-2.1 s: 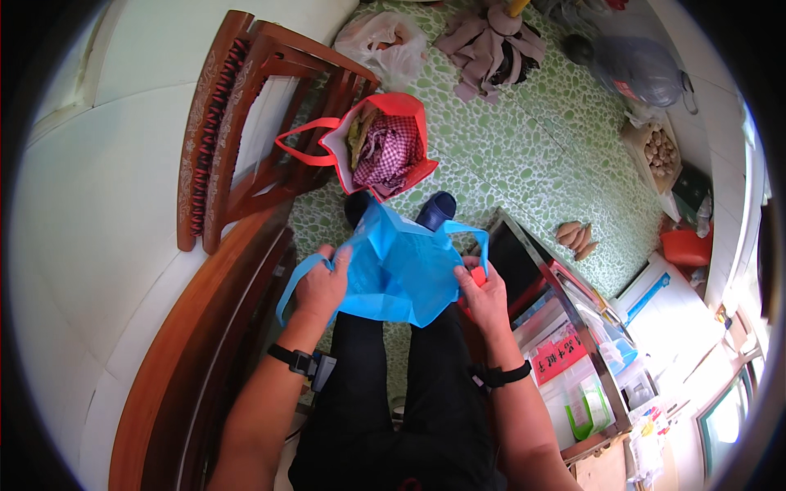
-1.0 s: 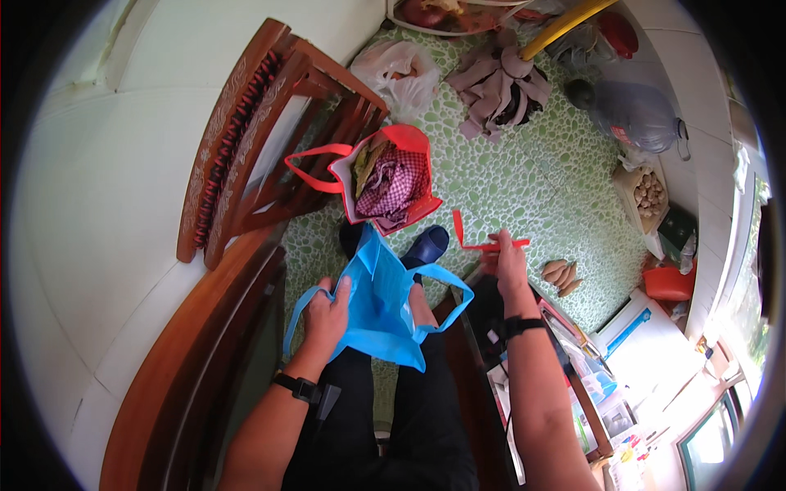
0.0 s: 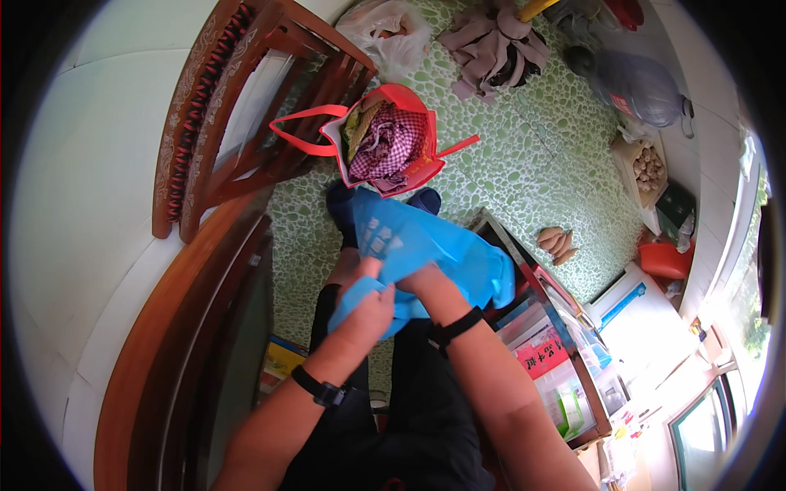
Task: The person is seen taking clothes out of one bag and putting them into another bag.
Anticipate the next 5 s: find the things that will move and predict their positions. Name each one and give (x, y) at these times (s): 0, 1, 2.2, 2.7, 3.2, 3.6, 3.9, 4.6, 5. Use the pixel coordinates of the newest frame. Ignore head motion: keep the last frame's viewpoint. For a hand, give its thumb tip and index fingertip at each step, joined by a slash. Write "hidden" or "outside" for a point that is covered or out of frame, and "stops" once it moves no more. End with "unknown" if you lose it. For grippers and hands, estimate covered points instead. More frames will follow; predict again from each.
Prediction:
blue tote bag: (424, 255) (408, 289) (403, 338) (416, 279) (583, 438) outside outside (686, 466) (697, 454)
left hand: (391, 279)/(383, 269) (500, 400)/(492, 388) (249, 242)/(267, 248) (296, 247)/(292, 255) outside/(596, 424) unknown
right hand: (387, 261)/(389, 238) (455, 351)/(429, 343) (481, 338)/(458, 329) (524, 320)/(518, 306) (504, 490)/(545, 373) outside outside (649, 490)/(646, 473) (678, 470)/(687, 448)

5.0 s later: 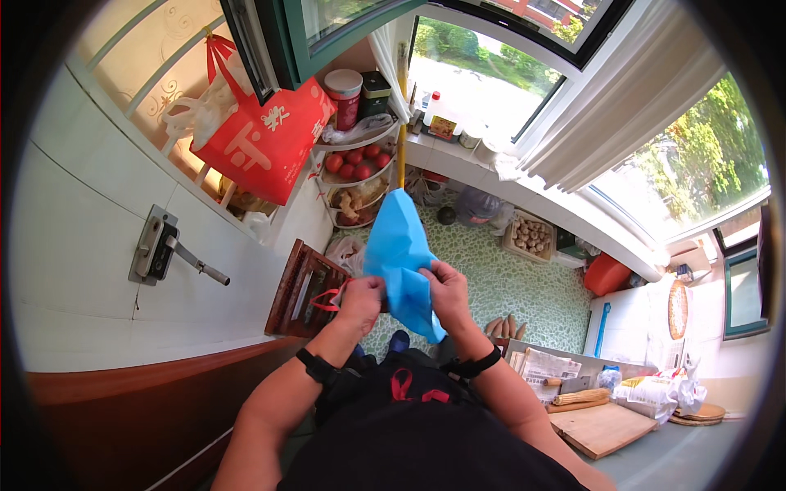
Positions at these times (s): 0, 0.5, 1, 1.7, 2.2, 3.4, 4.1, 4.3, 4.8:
blue tote bag: (402, 260) (395, 272) (386, 309) (382, 329) (362, 317) (365, 328) (364, 318) (376, 316) (383, 311)
left hand: (390, 280)/(393, 285) (359, 299)/(362, 287) (341, 314)/(337, 303) (357, 310)/(346, 317) (364, 350)/(356, 344) (327, 290)/(331, 296) (341, 287)/(337, 291) (357, 285)/(353, 289) (372, 267)/(372, 273)
right hand: (422, 270)/(419, 266) (441, 271)/(427, 274) (409, 309)/(418, 308) (414, 325)/(423, 330) (395, 311)/(392, 319) (393, 330)/(393, 329) (417, 289)/(417, 293) (431, 272)/(431, 276) (433, 290)/(438, 289)

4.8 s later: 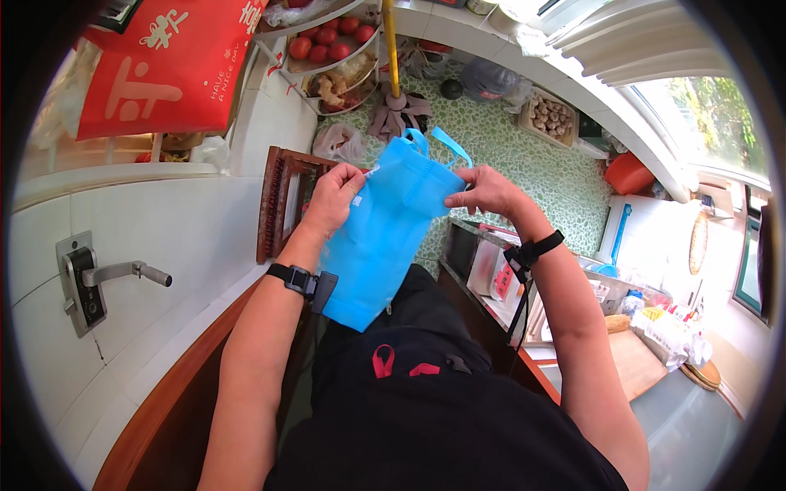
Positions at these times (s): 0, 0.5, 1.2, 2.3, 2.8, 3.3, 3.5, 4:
blue tote bag: (383, 231) (389, 234) (363, 206) (387, 209) (369, 241) (362, 249) (365, 252) (380, 236)
left hand: (362, 175)/(363, 182) (362, 175)/(362, 180) (311, 157)/(318, 161) (364, 237)/(360, 231) (345, 217)/(336, 208) (340, 219)/(341, 225) (344, 210)/(346, 215) (359, 270)/(348, 267)
right hand: (446, 200)/(451, 194) (462, 171)/(465, 158) (409, 225)/(412, 227) (421, 213)/(429, 194) (405, 226)/(397, 215) (389, 227)/(391, 233) (395, 209)/(396, 220) (418, 190)/(413, 197)

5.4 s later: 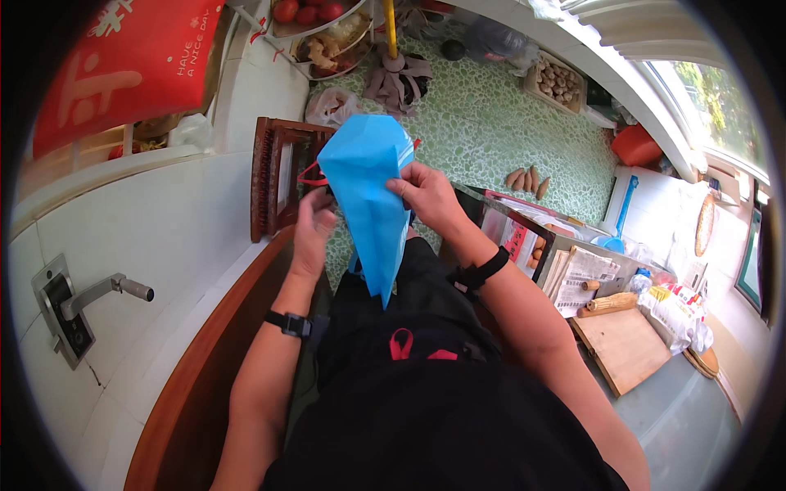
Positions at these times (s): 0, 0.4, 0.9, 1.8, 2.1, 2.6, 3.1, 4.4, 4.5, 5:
blue tote bag: (371, 190) (403, 184) (362, 197) (391, 190) (397, 207) (398, 218) (392, 239) (353, 206) stops
red tote bag: (317, 177) (317, 177) (317, 177) (317, 177) (317, 177) (317, 177) (317, 177) (317, 177) (317, 177) (327, 157)
left hand: (331, 208)/(325, 189) (382, 235)/(376, 238) (356, 193)/(357, 201) (390, 255)/(361, 230) (365, 239)/(361, 235) (369, 246)/(366, 243) (366, 259)/(360, 250) (351, 203)/(354, 199) (353, 193)/(354, 197) (361, 198)/(365, 203)
right hand: (389, 182)/(396, 187) (427, 159)/(429, 165) (409, 253)/(403, 202) (416, 203)/(410, 197) (446, 197)/(440, 187) (443, 219)/(438, 214) (431, 235)/(427, 228) (359, 171)/(387, 151) (359, 168)/(387, 153) (371, 169)/(388, 157)

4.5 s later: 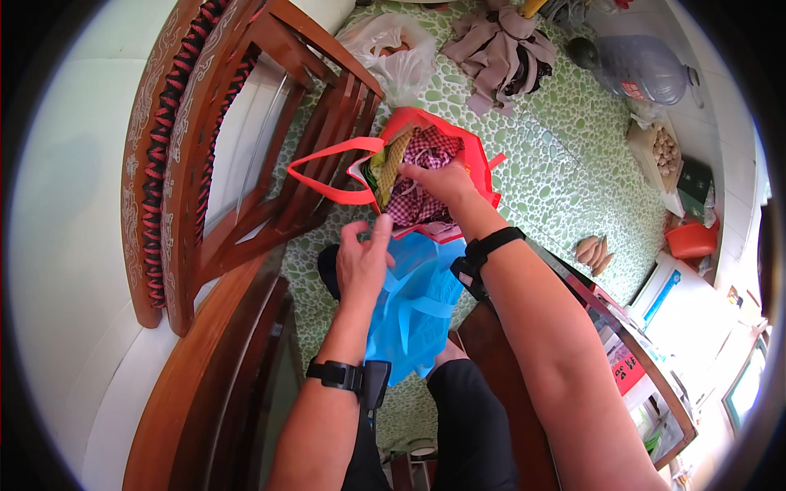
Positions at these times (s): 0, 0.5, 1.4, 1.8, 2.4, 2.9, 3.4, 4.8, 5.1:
red tote bag: (425, 172) (430, 169) (412, 180) (415, 179) (427, 178) (424, 179) (422, 188) (387, 189) (400, 211)
bunch of purple checked and yellow-green cloths: (411, 174) (412, 179) (578, 245) (505, 234) (498, 222) stops
bunch of green, blue checked and pale pink fabrics: hidden hidden (404, 169) (404, 169) (404, 169) (399, 198) (418, 207) (505, 294) (565, 312)
left hand: (383, 226)/(378, 228) (392, 234)/(394, 243) (369, 233)/(373, 235) (372, 232)/(375, 232) (388, 242)/(389, 240) (390, 254)/(391, 249) (380, 256)/(374, 248) (358, 219)/(361, 223) (362, 227)/(358, 233)
right hand: (400, 172)/(449, 159) (416, 178)/(447, 167) (588, 275)/(595, 252) (506, 244)/(529, 237) (408, 174)/(451, 160) (396, 167)/(423, 153) (422, 187)/(432, 171) (502, 349)/(502, 330) (571, 398)/(567, 385)

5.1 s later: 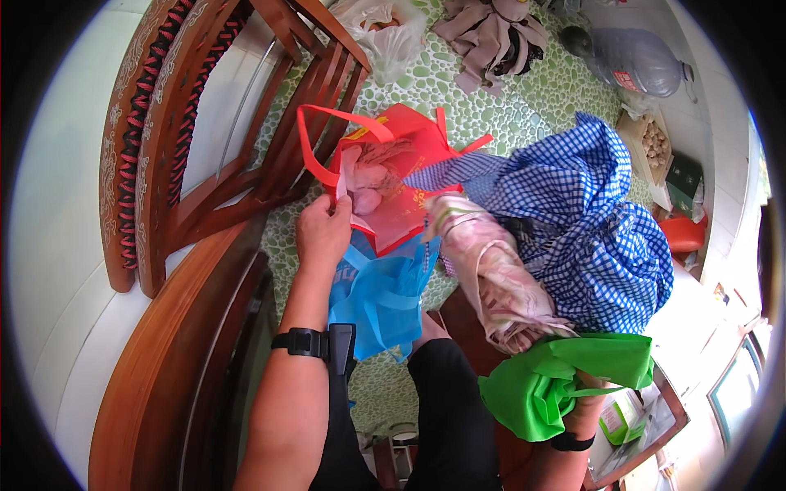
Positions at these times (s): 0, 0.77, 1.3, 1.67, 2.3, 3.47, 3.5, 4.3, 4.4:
red tote bag: (391, 176) (381, 171) (386, 173) (391, 171) (390, 171) (379, 168) (378, 168) (427, 164) (427, 164)
bunch of green, blue checked and pale pink fabrics: (559, 276) (574, 325) (531, 313) (472, 224) (471, 214) stops
bunch of whitish cloths: (368, 176) (368, 176) (368, 176) (368, 176) (368, 176) (360, 193) (361, 192) (494, 294) (490, 330)
left hand: (351, 195)/(347, 203) (312, 185)/(313, 199) (318, 198)/(315, 208) (327, 204)/(326, 213) (345, 203)/(342, 209) (347, 214)/(346, 213) (342, 215)/(340, 214) (350, 272)/(353, 243) (350, 283)/(353, 258)
right hand: (560, 379)/(557, 365) (568, 408)/(566, 397) (546, 366)/(542, 357) (483, 235)/(482, 228) (492, 257)/(511, 242) (384, 195)/(382, 172) (385, 200)/(383, 174) (497, 346)/(478, 291) (489, 390)/(468, 327)

